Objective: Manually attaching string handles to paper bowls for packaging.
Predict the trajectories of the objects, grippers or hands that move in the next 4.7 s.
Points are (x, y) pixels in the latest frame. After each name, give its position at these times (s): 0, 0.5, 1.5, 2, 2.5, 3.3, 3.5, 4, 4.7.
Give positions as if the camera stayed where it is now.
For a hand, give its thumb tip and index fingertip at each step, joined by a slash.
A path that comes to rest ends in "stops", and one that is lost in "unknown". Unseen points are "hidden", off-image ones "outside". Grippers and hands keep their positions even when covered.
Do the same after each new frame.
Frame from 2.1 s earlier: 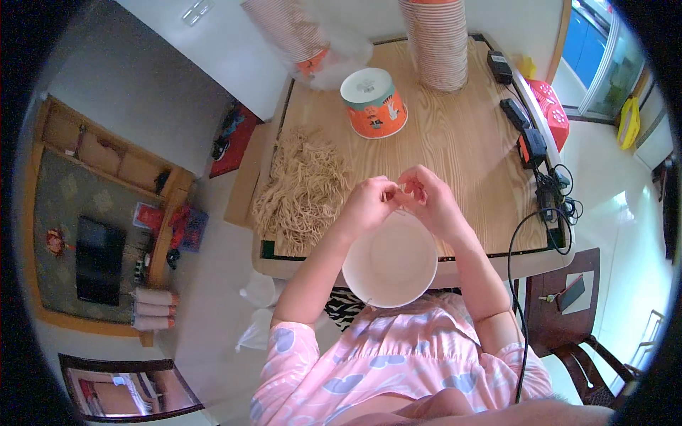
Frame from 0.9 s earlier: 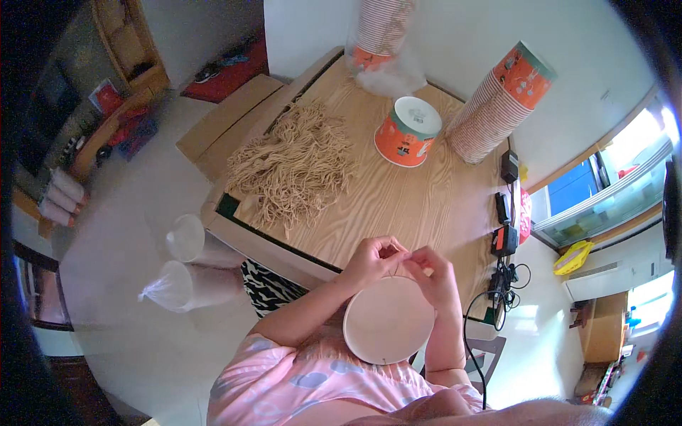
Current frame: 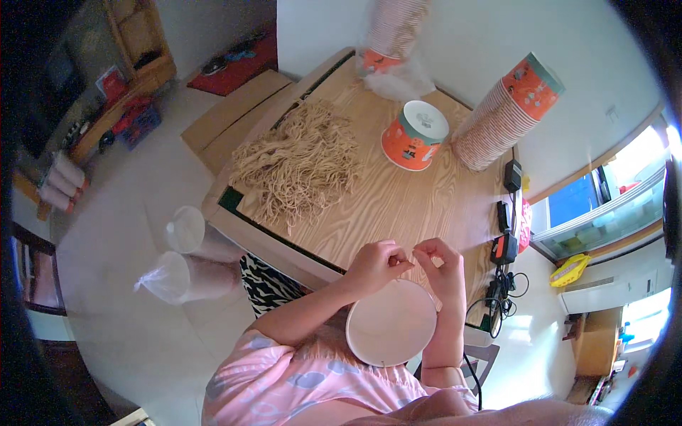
left hand: (411, 267)/(399, 265) (410, 264)/(400, 264) (408, 258)/(399, 257) (397, 264)/(407, 259) (403, 269)/(403, 264) (411, 268)/(410, 271) (409, 267)/(407, 272) (406, 265)/(407, 270) (403, 263)/(404, 264)
right hand: (415, 254)/(416, 249) (411, 256)/(413, 254) (420, 247)/(423, 252) (405, 246)/(406, 256) (412, 260)/(410, 263) (411, 281)/(416, 277) (412, 278)/(419, 273) stops

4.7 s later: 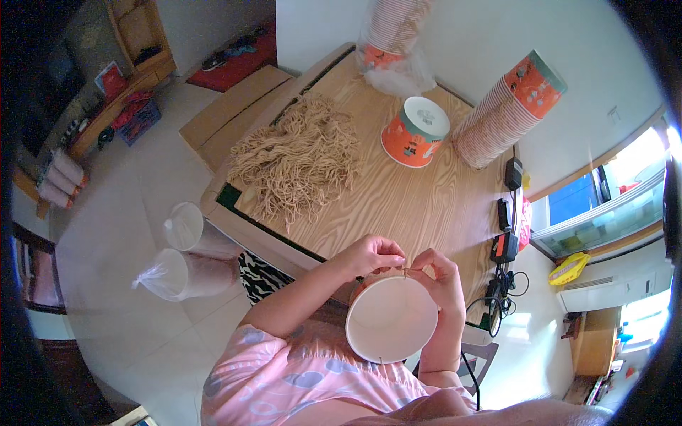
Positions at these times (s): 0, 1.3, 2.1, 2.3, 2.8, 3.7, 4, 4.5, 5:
left hand: (404, 262)/(404, 263) (401, 276)/(403, 272) (395, 270)/(399, 262) (395, 269)/(397, 263) (383, 280)/(384, 270) (396, 261)/(394, 264) (395, 267)/(395, 269) stops
right hand: (409, 274)/(414, 270) (404, 284)/(408, 281) (402, 273)/(399, 271) (402, 271)/(400, 269) (401, 277)/(405, 273) (400, 270)/(400, 267) stops

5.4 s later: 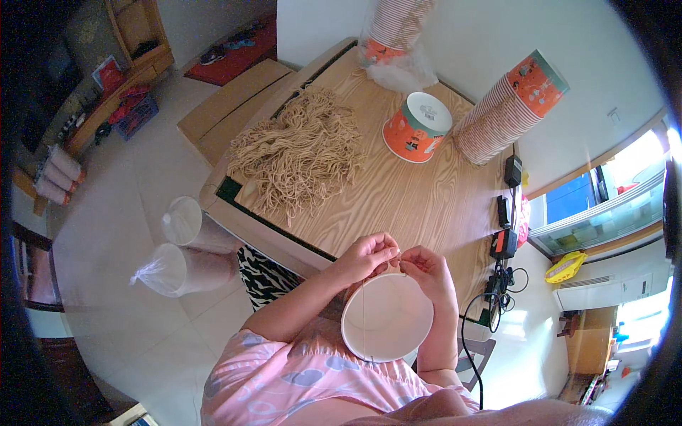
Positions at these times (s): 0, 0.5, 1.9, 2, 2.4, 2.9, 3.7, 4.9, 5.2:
beige string handle: (399, 260) (401, 260) (404, 267) (404, 265) (400, 266) (393, 277) (398, 289) (403, 300) (404, 296)
left hand: (397, 251)/(397, 254) (401, 255)/(400, 253) (402, 259)/(397, 257) (404, 259)/(398, 256) (395, 256)/(391, 253) (388, 271)/(390, 270) (394, 280)/(394, 278) (400, 290)/(403, 287) (397, 286)/(401, 283)
right hand: (401, 263)/(401, 262) (402, 258)/(402, 259) (409, 264)/(404, 272) (406, 262)/(400, 268) (404, 273)/(403, 277) (402, 287)/(402, 281) (403, 302)/(409, 292) (406, 320)/(410, 307) (409, 318)/(410, 303)

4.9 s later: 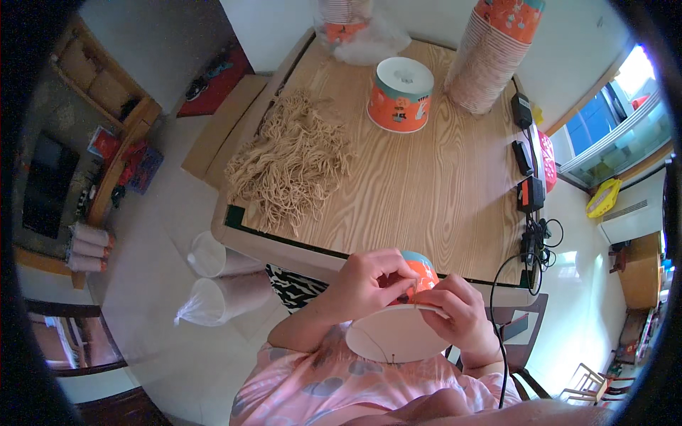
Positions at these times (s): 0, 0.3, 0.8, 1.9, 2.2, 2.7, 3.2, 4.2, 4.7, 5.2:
orange paper bowl with green base: (401, 317) (402, 317) (397, 312) (398, 198) (387, 177) (402, 168) (353, 185) (361, 143) (410, 100) hidden
beige string handle: (415, 292) (415, 287) (412, 284) (400, 194) (396, 171) (349, 165) (338, 156) (372, 143) (422, 108) outside
left hand: (409, 281)/(412, 278) (407, 277)/(409, 274) (403, 272)/(405, 269) (428, 264)/(422, 246) (403, 216)/(393, 219) (329, 190)/(335, 206) (317, 147)/(330, 158) (418, 218)/(412, 179) (423, 219)/(431, 198) (405, 196)/(403, 180)
right hand: (423, 312)/(422, 299) (426, 310)/(421, 295) (422, 309)/(422, 292) (445, 189)/(454, 183) (438, 183)/(447, 164) (452, 176)/(456, 175) (443, 180)/(442, 167) (415, 185)/(423, 167) (455, 129)/(465, 117) unknown

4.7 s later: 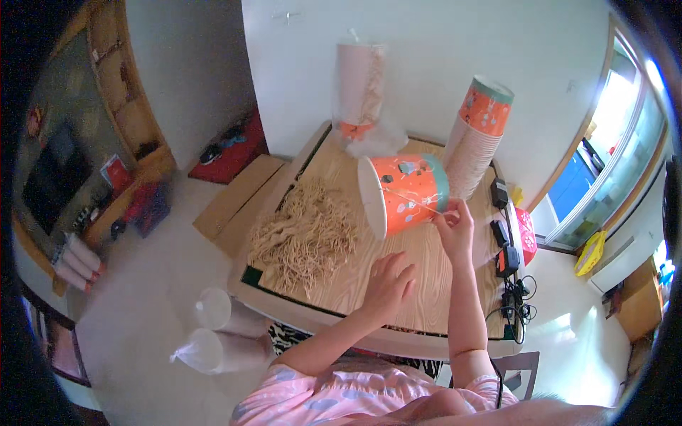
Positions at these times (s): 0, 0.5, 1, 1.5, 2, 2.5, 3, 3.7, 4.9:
orange paper bowl with green base: (403, 194) (481, 33) (508, 66) (492, 84) (483, 95) stops
beige string handle: (411, 200) (479, 48) hidden hidden hidden hidden hidden hidden hidden
left hand: (412, 283)/(417, 266) (395, 273)/(394, 260) (395, 273)/(393, 260) (396, 274)/(394, 260) (395, 273)/(393, 259) (395, 273)/(392, 259) (396, 275)/(394, 261) (398, 274)/(395, 260) (465, 143)/(465, 133)
right hand: (435, 214)/(442, 204) (510, 63)/(519, 56) (535, 73)/(532, 60) (520, 83)/(515, 71) (509, 91)/(505, 81) (505, 100)/(501, 86) (482, 136)/(481, 128) (483, 136)/(485, 128) (488, 139)/(488, 134)

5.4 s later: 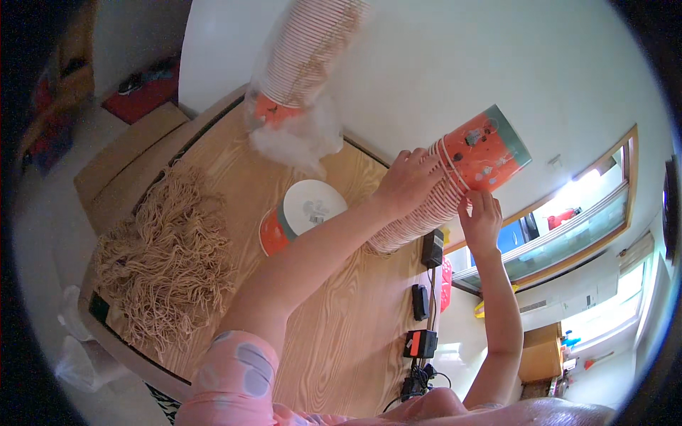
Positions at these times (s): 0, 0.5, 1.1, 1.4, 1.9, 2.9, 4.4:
orange paper bowl with green base: (303, 214) (303, 214) (303, 214) (303, 214) (303, 214) (303, 214) (297, 330)
left hand: (432, 178)/(433, 173) (432, 186)/(439, 177) (428, 189)/(438, 177) (430, 187)/(436, 178) (433, 181)/(442, 169) (257, 307)/(260, 297) (223, 372)/(224, 356)
right hand: (466, 201)/(470, 197) (466, 202)/(469, 198) (473, 199)/(475, 197) (468, 202)/(471, 200) (512, 164)/(523, 142) (343, 235)/(355, 221) (346, 367)/(353, 352)

